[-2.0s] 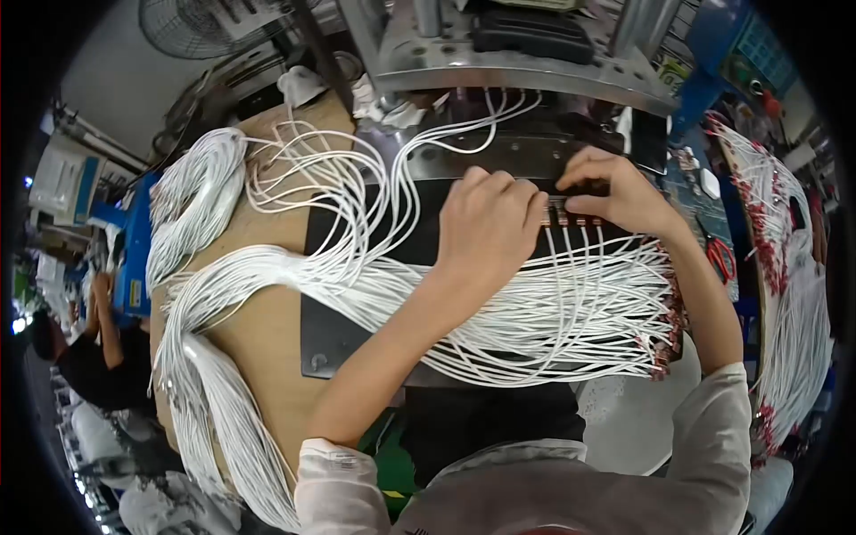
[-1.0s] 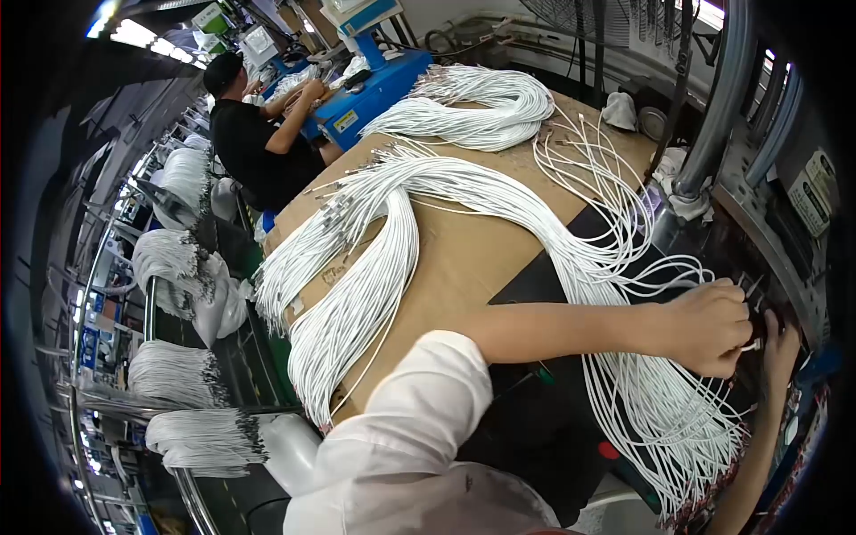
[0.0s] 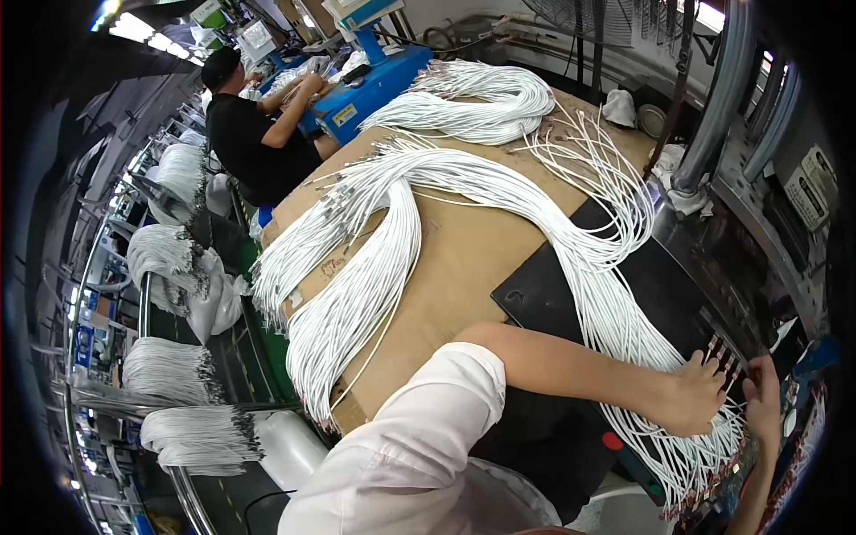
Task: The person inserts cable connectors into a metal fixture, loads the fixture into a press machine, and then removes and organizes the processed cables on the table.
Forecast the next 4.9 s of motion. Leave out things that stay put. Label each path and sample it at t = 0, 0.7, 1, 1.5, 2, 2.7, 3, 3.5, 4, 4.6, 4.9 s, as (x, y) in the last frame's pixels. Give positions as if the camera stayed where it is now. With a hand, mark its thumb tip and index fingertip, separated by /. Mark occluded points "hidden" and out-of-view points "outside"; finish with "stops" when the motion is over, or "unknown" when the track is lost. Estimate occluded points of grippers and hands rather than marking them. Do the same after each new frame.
bunch of four white cables: (709, 374) (740, 278) (743, 274) (743, 271) (730, 285) (730, 285) (730, 285) (680, 231) (684, 241) (714, 261) (685, 242)
bunch of four white cables: hidden hidden hidden hidden hidden hidden hidden hidden (700, 379) (734, 305) (727, 397)
left hand: (704, 430)/(711, 393) (739, 311)/(733, 301) (743, 305)/(737, 293) (745, 300)/(741, 285) (539, 403)/(540, 399) (546, 368)/(540, 366) (596, 460)/(593, 456) (669, 282)/(670, 271) (666, 374)/(672, 354) (710, 273)/(708, 263) (684, 362)/(688, 354)
right hand: (747, 386)/(750, 364) (777, 276)/(784, 266) (778, 276)/(780, 273) (758, 260)/(768, 247) (596, 515)/(588, 492) (650, 491)/(642, 468) (595, 481)/(569, 477) (726, 367)/(727, 359) (728, 405)/(729, 394) (745, 359)/(731, 371) (766, 432)/(767, 433)

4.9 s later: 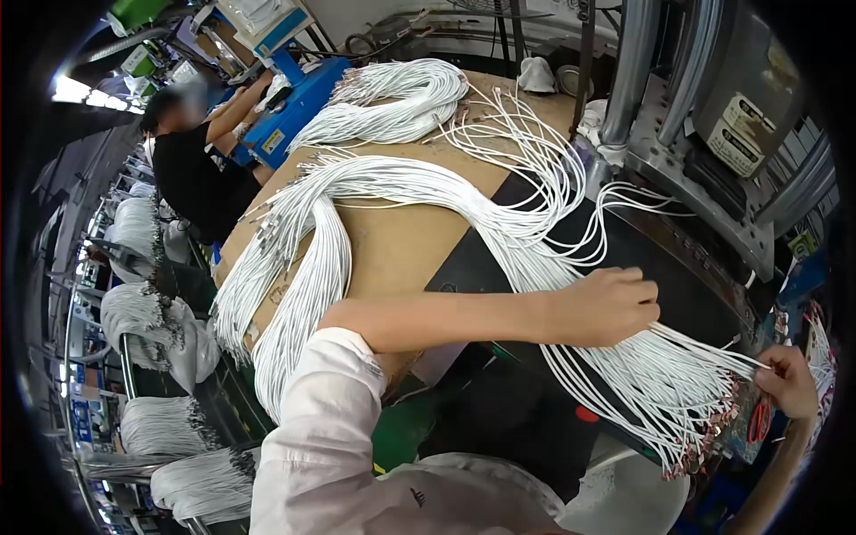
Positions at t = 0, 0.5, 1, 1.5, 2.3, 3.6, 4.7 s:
metal fixture bar: (706, 267) (698, 264) (689, 260) (701, 270) (691, 266) (677, 299) (687, 291)
bunch of four white cables: (702, 348) (716, 383) (657, 321) (648, 330) (643, 335) (660, 356) (677, 335)
left hand: (642, 322)/(645, 312) (750, 384)/(740, 391) (684, 306)/(686, 311) (684, 322)/(681, 314) (683, 320)/(681, 319) (683, 310)/(658, 326) (561, 166)/(559, 140)
right hand: (757, 375)/(759, 376) (802, 319)/(773, 314) (695, 284)/(708, 271) (714, 287)/(701, 294) (712, 299)/(699, 292) (691, 325)/(691, 307) (729, 283)/(734, 276)

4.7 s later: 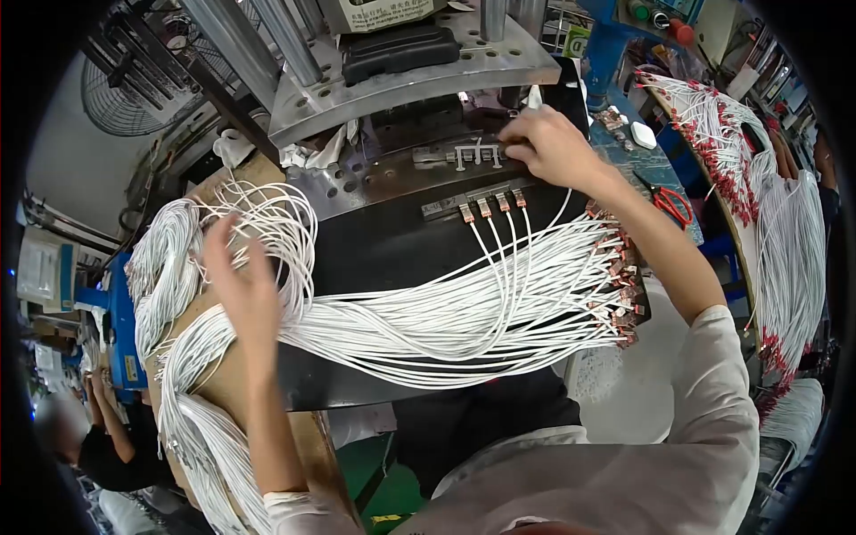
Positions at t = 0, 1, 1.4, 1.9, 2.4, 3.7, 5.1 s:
metal fixture bar: (457, 155) (482, 156) (482, 156) (482, 156) (482, 156) (482, 156) (465, 157)
bunch of four white cables: (504, 241) (438, 140) (419, 137) (362, 176) stops
left hand: (255, 243)/(237, 224) (472, 154)/(454, 163) (451, 148)/(428, 154) (406, 477)/(449, 442) (379, 394)/(384, 383) (451, 315)/(437, 281) (494, 221)/(505, 232)
right hand: (512, 150)/(512, 138) (466, 81)/(462, 67) (455, 83)/(457, 72) (578, 449)/(541, 437) (578, 349)/(553, 333) (498, 222)/(505, 220) (491, 168)/(494, 138)

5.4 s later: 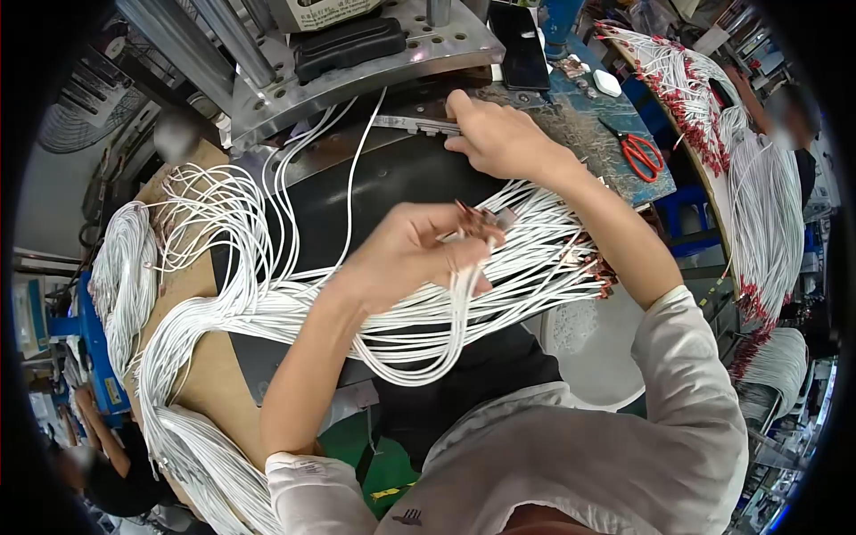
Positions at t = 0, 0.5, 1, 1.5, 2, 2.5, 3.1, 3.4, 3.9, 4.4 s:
metal fixture bar: (421, 126) (432, 129) (429, 131) (428, 154) (428, 155) (437, 158) (448, 149) (448, 149) (448, 149) (423, 164)
bunch of four white cables: (301, 144) (301, 144) (301, 144) (301, 144) (301, 144) (301, 144) (344, 93) (379, 152) hidden hidden
bunch of four white cables: (465, 267) (448, 228) (449, 222) (459, 231) (460, 232) (468, 231) (479, 200) (479, 200) (479, 200) (453, 203)
left hand: (483, 241)/(490, 233) (468, 194)/(460, 189) (457, 178)/(456, 185) (455, 179)/(456, 193) (448, 184)/(452, 194) (445, 178)/(449, 197) (388, 97)/(372, 88) (349, 169)/(344, 173) (357, 215)/(347, 192) (518, 234)/(477, 212)
right hand: (452, 139)/(463, 121) (456, 131)/(453, 154) (458, 135)/(454, 154) (456, 162)/(453, 164) (456, 180)/(443, 157) (460, 180)/(449, 160) (397, 39)/(395, 28) (430, 47)/(433, 30) (448, 98)/(451, 91) (476, 142)/(463, 140)

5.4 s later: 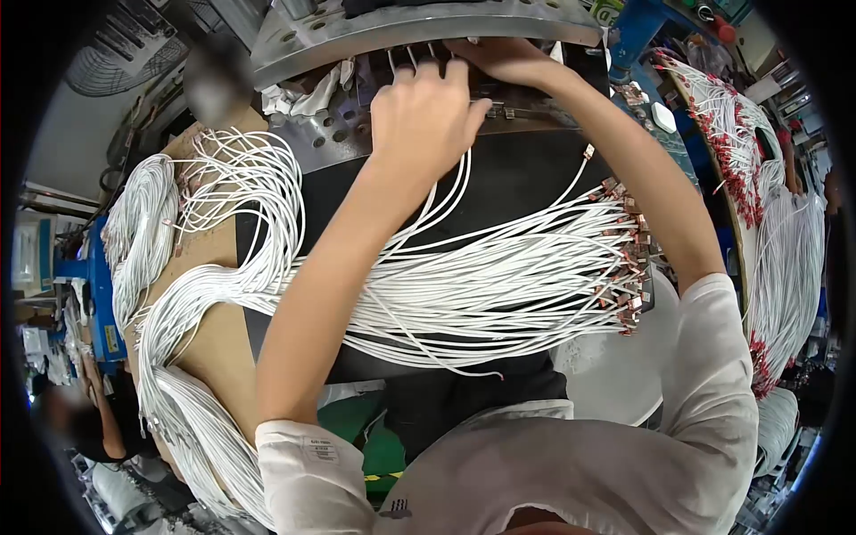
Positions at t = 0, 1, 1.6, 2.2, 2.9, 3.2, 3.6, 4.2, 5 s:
black plastic case: (395, 4) (395, 4) (395, 4) (409, 27) (424, 18) (422, 28) (267, 144) hidden (375, 222)
bunch of four white cables: (435, 87) (272, 159) stops
single white cable: (461, 372) (461, 372) (434, 418) hidden hidden hidden hidden hidden hidden
left hand: (478, 104)/(448, 81) (370, 360)/(358, 350) (504, 231)/(511, 204) (386, 222)/(375, 205) (383, 234)/(369, 221) (382, 232)/(368, 218) (336, 238)/(182, 127) unknown
right hand: (459, 42)/(458, 17) (583, 320)/(555, 295) (494, 466)/(464, 438) (450, 37)/outside (464, 19)/outside (476, 15)/outside (369, 36)/(354, 68) unknown

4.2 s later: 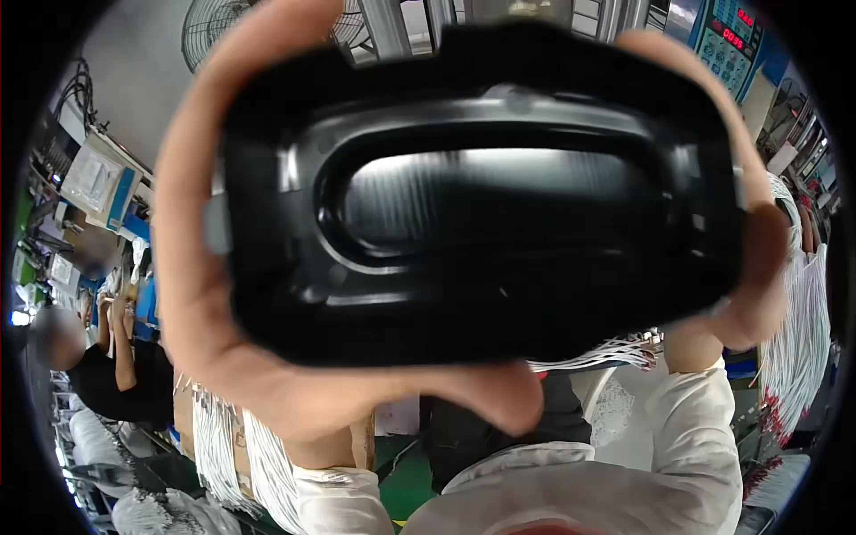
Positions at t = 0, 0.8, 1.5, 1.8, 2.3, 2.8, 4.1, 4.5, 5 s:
black plastic case: (481, 201) (511, 230) (521, 238) (519, 244) (511, 225) (506, 243) (571, 75) (565, 123) (243, 139)
left hand: (504, 364)/(311, 34) (507, 267)/(482, 215) (512, 273)/(492, 220) (517, 269)/(491, 222) (482, 164)/(522, 181) (546, 85)/(570, 179) (516, 295)/(512, 283) stops
right hand: (783, 208)/(611, 57) (538, 237)/(525, 196) (539, 267)/(526, 204) (538, 269)/(524, 216) (532, 311)/(528, 247) (553, 297)/(574, 184) (615, 108)/(599, 86) (598, 160)/(586, 111) (408, 148)/outside

